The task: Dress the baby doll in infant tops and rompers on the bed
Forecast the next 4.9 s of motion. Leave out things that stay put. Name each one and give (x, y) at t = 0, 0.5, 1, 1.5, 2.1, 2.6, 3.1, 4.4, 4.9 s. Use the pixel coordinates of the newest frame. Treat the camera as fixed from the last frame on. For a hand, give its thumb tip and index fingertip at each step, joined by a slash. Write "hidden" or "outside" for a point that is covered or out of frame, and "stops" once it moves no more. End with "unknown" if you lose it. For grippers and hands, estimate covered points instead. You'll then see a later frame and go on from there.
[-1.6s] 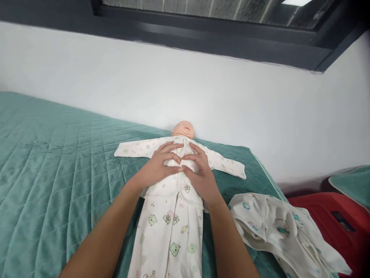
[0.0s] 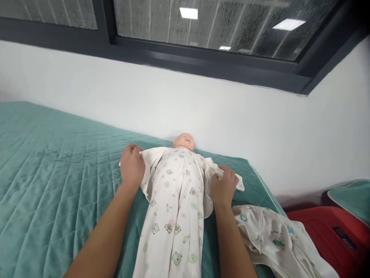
white printed baby top: (207, 176) (206, 176) (204, 176) (209, 182) (151, 175) (151, 176) (154, 176) (152, 175) (210, 181)
left hand: (142, 154)/(145, 149) (154, 154)/(156, 148) (147, 153)/(146, 152) (148, 152)/(144, 151) (148, 152)/(146, 151) (148, 153)/(148, 153) (141, 156)/(147, 150) (142, 156)/(147, 148) (144, 157)/(147, 149)
right hand: (220, 175)/(219, 166) (204, 174)/(203, 163) (204, 170)/(206, 162) (208, 172)/(211, 163) (156, 156)/(154, 153) (151, 158)/(151, 154) (159, 156)/(158, 152) (203, 161)/(200, 155) (220, 169)/(215, 160)

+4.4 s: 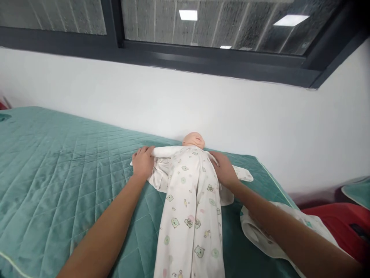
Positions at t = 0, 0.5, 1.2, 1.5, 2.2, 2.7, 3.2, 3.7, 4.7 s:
white printed baby top: (162, 173) (230, 178) (247, 187) (245, 191) (246, 190) (250, 190) (240, 188) (239, 186) (246, 186)
left hand: (151, 155)/(155, 147) (153, 156)/(156, 148) (217, 164)/(215, 164) (220, 169)/(219, 164) (219, 173)/(220, 169) (217, 168)/(219, 163) (211, 162)/(212, 157) (207, 157)/(209, 153) (211, 163)/(209, 157)
right hand: (213, 159)/(209, 152) (230, 166)/(224, 157) (228, 166)/(225, 160) (228, 166)/(224, 160) (230, 166)/(226, 163) (233, 168)/(227, 162) (232, 171)/(227, 162) (231, 166)/(230, 163) (234, 162)/(235, 160)

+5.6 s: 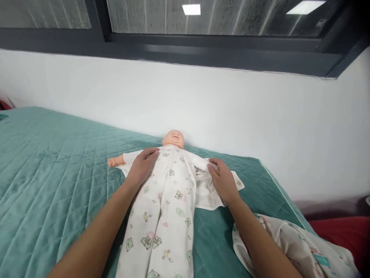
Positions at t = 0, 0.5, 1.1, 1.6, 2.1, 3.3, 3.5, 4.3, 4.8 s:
white printed baby pants: (162, 216) (162, 216) (163, 214) (160, 221) (157, 231) (154, 258) (155, 257) (157, 241) (157, 248)
left hand: (159, 151)/(161, 150) (161, 149)/(164, 148) (166, 156)/(166, 153) (164, 156)/(163, 157) (165, 158)/(165, 161) (137, 199)/(140, 197) (142, 192)/(144, 191) (145, 191)/(146, 194) (139, 225)/(141, 211)
right hand: (210, 165)/(209, 160) (195, 162)/(196, 155) (174, 164)/(183, 152) (173, 166)/(180, 161) (178, 168)/(183, 178) (185, 205)/(198, 219) (180, 207)/(188, 213) (180, 203)/(186, 205) (184, 216)/(190, 223)

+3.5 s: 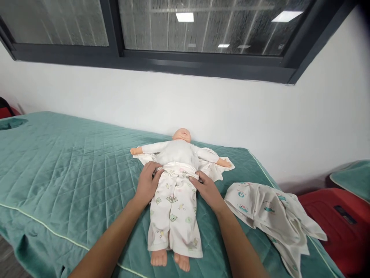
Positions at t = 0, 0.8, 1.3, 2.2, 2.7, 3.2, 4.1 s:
white printed baby pants: (175, 208) (175, 200) (176, 203) (174, 207) (171, 212) (171, 221) outside
left hand: (161, 168)/(162, 169) (165, 166)/(165, 169) (164, 187)/(163, 180) (155, 200)/(154, 207) (156, 199)/(159, 193) (160, 251)/(163, 217) unknown
right hand: (190, 176)/(195, 182) (189, 175)/(193, 177) (193, 181)/(197, 185) (187, 193)/(189, 193) (169, 272)/(179, 221) (171, 253)/(176, 233) unknown

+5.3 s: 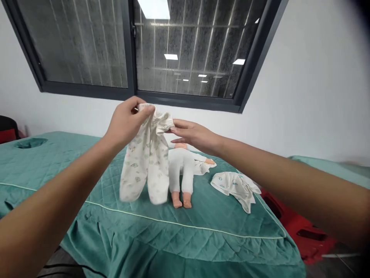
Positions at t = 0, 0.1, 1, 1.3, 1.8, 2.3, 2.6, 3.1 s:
baby doll: (181, 158) (181, 158) (181, 159) (180, 158) (147, 150) (129, 147) stops
white printed baby pants: (147, 154) (150, 151) (156, 191) (156, 191) (156, 191) (156, 191) (156, 191) (156, 195)
left hand: (153, 105)/(148, 112) (156, 126)/(155, 131) (177, 162)/(177, 164) (177, 156)/(179, 160) (141, 149)/(144, 156) (121, 149)/(122, 156) (126, 159)/(129, 153) (157, 193)/(166, 190)
right hand: (171, 127)/(160, 127) (165, 148)/(157, 142) (181, 147)/(191, 145) (180, 143)/(187, 145) (151, 138)/(155, 139) (140, 142)/(145, 138) (169, 151)/(174, 153) (182, 157)/(181, 159)

